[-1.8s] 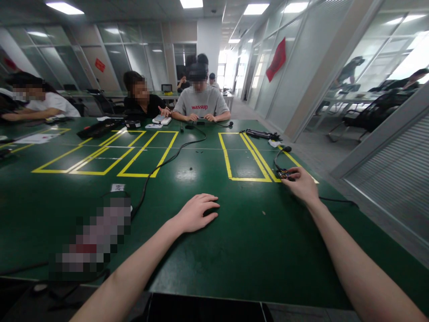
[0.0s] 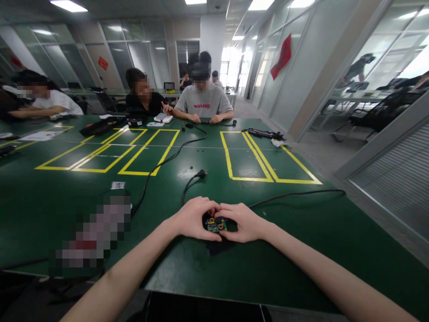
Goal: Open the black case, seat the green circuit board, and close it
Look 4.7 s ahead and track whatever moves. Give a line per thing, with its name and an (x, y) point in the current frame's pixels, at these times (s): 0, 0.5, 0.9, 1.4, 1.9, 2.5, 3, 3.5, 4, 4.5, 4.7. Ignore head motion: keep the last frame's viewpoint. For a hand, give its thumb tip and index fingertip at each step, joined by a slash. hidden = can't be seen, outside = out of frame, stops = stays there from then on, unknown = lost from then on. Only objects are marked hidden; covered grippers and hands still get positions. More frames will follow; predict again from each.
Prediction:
green circuit board with black power cord: (216, 224) (219, 207) (217, 207) (217, 206) (217, 203) (217, 203) (216, 200) stops
black case bottom half: (219, 246) (219, 221) (220, 220) (220, 220) (217, 216) stops
left hand: (221, 241)/(219, 216) (216, 214)/(218, 197) (216, 214)/(215, 202) (220, 219)/(220, 197) (216, 216)/(217, 198) (204, 202)/(205, 200) (198, 200)/(200, 201) stops
right hand: (221, 232)/(213, 223) (222, 210)/(216, 203) (221, 210)/(215, 205) (221, 206)/(217, 202) (223, 201)/(221, 197) (232, 204)/(229, 200) (231, 202)/(229, 204) (223, 209)/(222, 196) (233, 198)/(235, 202) stops

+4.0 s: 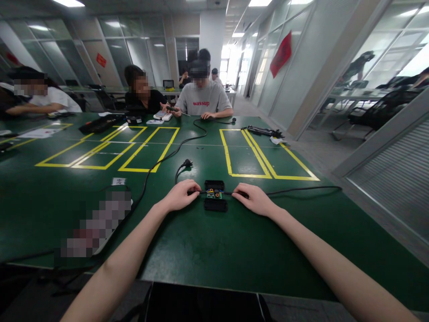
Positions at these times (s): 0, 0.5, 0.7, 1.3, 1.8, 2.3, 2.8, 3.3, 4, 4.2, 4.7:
green circuit board with black power cord: (214, 194) (216, 194) (216, 196) (215, 203) stops
left hand: (197, 193)/(199, 194) (199, 193)/(201, 194) (198, 194)/(201, 196) (196, 200)/(200, 201) (198, 205)/(199, 205) (202, 205)/(202, 205) (204, 205)/(205, 205) (204, 205)/(208, 208) (183, 170)/(186, 175) (194, 182)/(185, 187) (208, 191)/(209, 185)
right hand: (232, 194)/(234, 198) (234, 192)/(236, 198) (234, 194)/(236, 200) (234, 199)/(236, 204) (234, 204)/(237, 208) (229, 212)/(228, 209) (227, 212)/(231, 211) (226, 215)/(229, 213) (227, 208)/(225, 206) (227, 204)/(224, 201) (224, 194)/(221, 192)

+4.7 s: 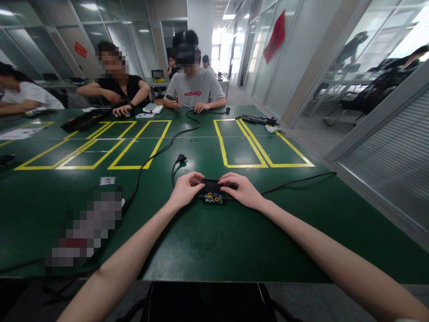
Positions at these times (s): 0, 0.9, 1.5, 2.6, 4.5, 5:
black case bottom half: (213, 201) (214, 204) (215, 205) (223, 205) (294, 164) hidden
black case top half: (211, 185) (213, 195) (215, 198) (222, 200) (295, 160) (296, 159)
left hand: (204, 185)/(204, 179) (208, 204)/(209, 193) (207, 207)/(211, 197) (220, 206)/(215, 200) (201, 191)/(208, 195) (201, 194)/(206, 197)
right hand: (220, 187)/(217, 185) (224, 201)/(223, 199) (224, 211)/(224, 203) (227, 211)/(225, 200) (285, 162)/(295, 158) unknown

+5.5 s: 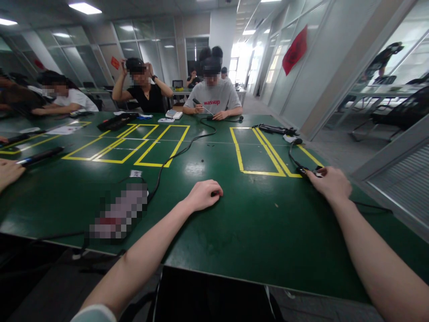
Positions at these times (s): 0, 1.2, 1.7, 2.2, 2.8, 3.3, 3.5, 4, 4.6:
green circuit board with black power cord: (310, 172) hidden (227, 202) (229, 201) (228, 198) (225, 193) (223, 192) (226, 189) (229, 200)
black case top half: (320, 170) hidden (221, 197) (222, 187) (224, 187) (225, 183) stops
left hand: (215, 195)/(220, 198) (216, 195)/(221, 198) (233, 210)/(229, 194) (229, 216)/(231, 188) (227, 205)/(229, 191) (217, 198)/(219, 191) (219, 195)/(216, 193) (215, 186)/(214, 188) (216, 196)/(215, 199)

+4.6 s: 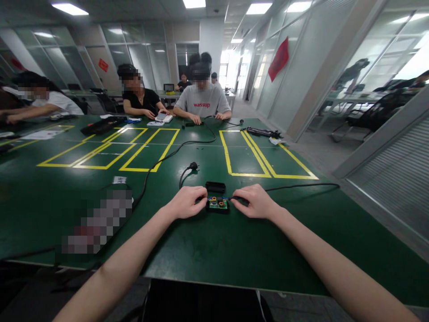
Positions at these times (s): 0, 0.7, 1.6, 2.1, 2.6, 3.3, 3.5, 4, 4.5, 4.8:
black case top half: (216, 187) (216, 187) (216, 187) (216, 187) (216, 187) (216, 187) (216, 187) (215, 191) (215, 198) (216, 198)
left hand: (205, 200)/(204, 204) (204, 199)/(201, 203) (204, 199)/(202, 204) (204, 200)/(204, 204) (201, 201)/(203, 202) (207, 207)/(203, 203) (208, 206)/(207, 195) (212, 207)/(214, 180) (211, 207)/(209, 197) (211, 207)/(210, 198)
right hand: (231, 201)/(234, 204) (228, 196)/(230, 204) (228, 199)/(229, 204) (228, 203)/(231, 209) (227, 200)/(228, 201) (228, 201)/(228, 203) (228, 193)/(226, 192) (224, 192)/(223, 188) (228, 203)/(224, 198) (223, 205)/(219, 197)

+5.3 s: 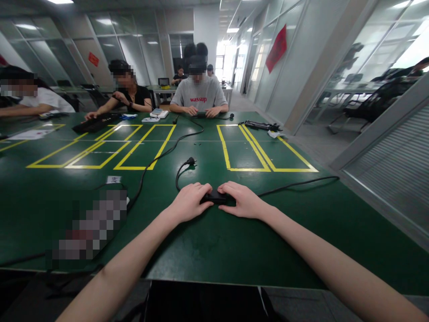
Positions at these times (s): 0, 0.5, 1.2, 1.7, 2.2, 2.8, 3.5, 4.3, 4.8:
black case bottom half: (216, 202) (215, 199) (213, 204) (236, 170) (279, 165) (280, 169) (275, 167) stops
black case top half: (216, 198) (215, 195) (213, 200) (236, 167) (279, 162) (289, 164) stops
left hand: (212, 202)/(210, 196) (216, 204)/(213, 196) (216, 210)/(216, 194) (215, 200)/(218, 179) (212, 202)/(216, 196) (213, 202)/(216, 197) stops
right hand: (220, 206)/(219, 199) (218, 199)/(219, 195) (221, 208)/(216, 203) (241, 173)/(242, 168) (278, 166)/(283, 161) (289, 163)/(295, 160) (277, 165)/(281, 167) (275, 167)/(279, 171) (276, 166)/(285, 171)

